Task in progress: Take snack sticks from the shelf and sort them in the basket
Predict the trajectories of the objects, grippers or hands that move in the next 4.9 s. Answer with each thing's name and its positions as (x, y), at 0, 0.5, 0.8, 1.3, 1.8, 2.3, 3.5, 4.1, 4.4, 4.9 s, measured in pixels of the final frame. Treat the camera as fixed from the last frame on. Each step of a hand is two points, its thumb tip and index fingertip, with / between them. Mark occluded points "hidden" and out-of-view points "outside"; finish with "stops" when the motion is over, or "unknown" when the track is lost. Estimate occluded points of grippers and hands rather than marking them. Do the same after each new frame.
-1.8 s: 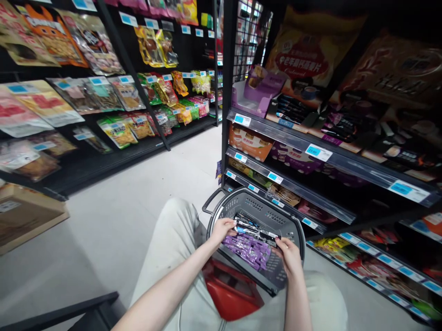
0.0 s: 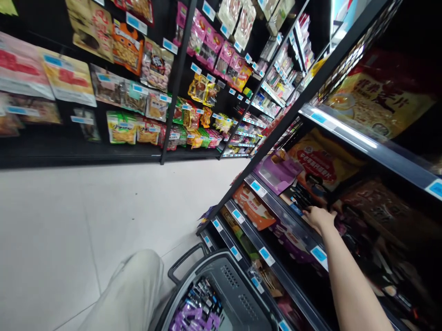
bunch of black snack sticks: hidden (302, 198) (319, 193) outside outside outside outside outside outside outside
right hand: (304, 211)/(306, 213) (304, 205)/(305, 210) (329, 196)/(328, 199) outside outside outside outside outside outside outside

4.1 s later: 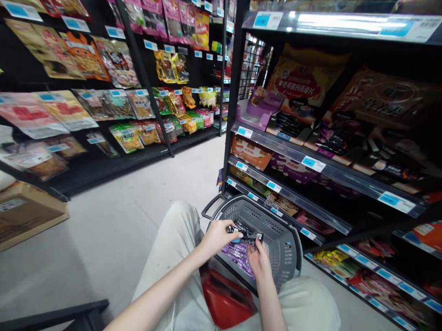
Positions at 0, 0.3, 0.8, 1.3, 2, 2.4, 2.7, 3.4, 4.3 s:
bunch of black snack sticks: (246, 236) (242, 233) (237, 232) (244, 234) (243, 236) (243, 236) (242, 237) (247, 239) (246, 233)
left hand: (239, 232)/(236, 229) (232, 224)/(233, 223) (225, 216)/(224, 212) (232, 232)/(233, 223) (232, 229)/(234, 225) (228, 231)/(232, 228) (227, 231)/(228, 228) (231, 227)/(233, 229) (227, 219)/(228, 222)
right hand: (257, 239)/(257, 239) (259, 239)/(257, 236) (251, 242)/(251, 234) (257, 244)/(257, 236) (260, 242)/(256, 238) (262, 242)/(256, 241) (260, 244)/(254, 244) (270, 242)/(266, 243) (268, 238)/(265, 241)

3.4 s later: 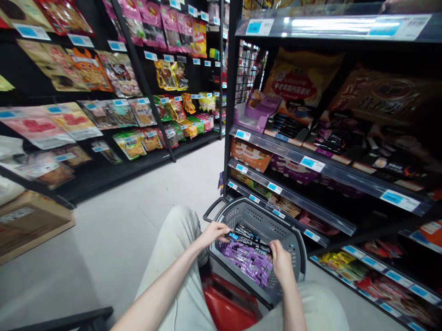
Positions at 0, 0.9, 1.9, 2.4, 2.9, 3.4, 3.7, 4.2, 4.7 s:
bunch of black snack sticks: (247, 242) (246, 236) (246, 234) (250, 239) (251, 261) (246, 259) (248, 261) (250, 265) (251, 241)
left hand: (231, 230)/(233, 232) (227, 222)/(228, 225) (233, 229)/(231, 220) (234, 229)/(239, 226) unknown
right hand: (271, 244)/(267, 246) (269, 240)/(266, 244) (266, 238)/(266, 239) (268, 241)/(275, 236) (272, 241)/(267, 241) (248, 247)/(247, 245) (254, 242)/(252, 245) (265, 240)/(262, 244) (271, 242)/(271, 243)

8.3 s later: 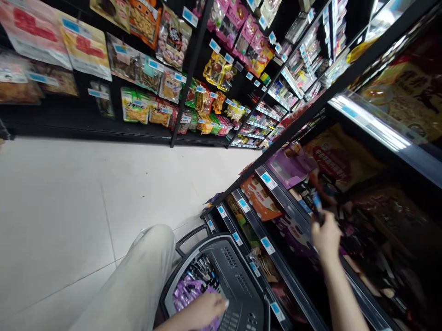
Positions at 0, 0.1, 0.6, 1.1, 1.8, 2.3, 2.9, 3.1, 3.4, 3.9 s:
bunch of black snack sticks: (318, 208) (272, 248) outside outside outside outside (217, 322) (217, 323) (222, 324) outside
left hand: (226, 300)/(225, 310) (223, 277)/(234, 295) (221, 325)/(222, 311) (221, 325)/outside outside/(225, 319) outside outside/(220, 328) outside/(221, 327) (222, 316)/(221, 281) (212, 321)/(214, 305)
right hand: (313, 222)/(316, 215) (285, 264)/(282, 249) outside outside outside outside outside outside/(228, 330) outside outside

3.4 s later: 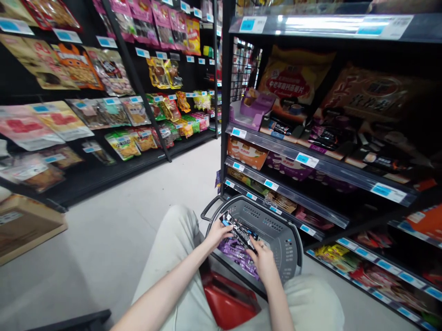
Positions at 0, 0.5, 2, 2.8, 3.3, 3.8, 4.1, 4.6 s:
left hand: (234, 226)/(230, 212) (228, 231)/(229, 226) (228, 222)/(226, 223) (232, 232)/(233, 226) (235, 233)/(235, 231) (236, 234)/(234, 232) (235, 231)/(232, 222) (232, 225)/(236, 228)
right hand: (249, 249)/(248, 236) (259, 248)/(253, 242) (265, 247)/(263, 239) (263, 244)/(262, 244) (260, 243)/(259, 241) (260, 243)/(261, 247) (260, 241)/(263, 237) (267, 240)/(266, 239)

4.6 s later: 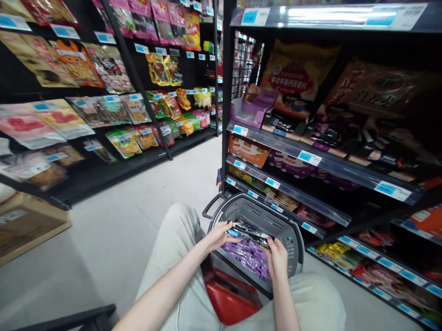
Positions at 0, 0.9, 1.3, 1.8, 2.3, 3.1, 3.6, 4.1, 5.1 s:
bunch of black snack sticks: (249, 235) (251, 271) (260, 265) (257, 254) (247, 229) hidden hidden hidden hidden
bunch of black snack sticks: hidden hidden hidden hidden hidden (281, 124) (280, 123) (288, 108) (248, 241)
left hand: (234, 224)/(238, 226) (258, 270)/(254, 264) (256, 292)/(252, 283) (241, 269)/(243, 264) (228, 213)/(230, 218) unknown
right hand: (270, 238)/(268, 237) (261, 240)/(259, 236) (273, 239)/(270, 238) (279, 240)/(276, 242) (268, 239)/(270, 238) (279, 175)/(277, 177) (291, 124)/(292, 127) (305, 109)/(309, 105) (250, 236)/(248, 235)

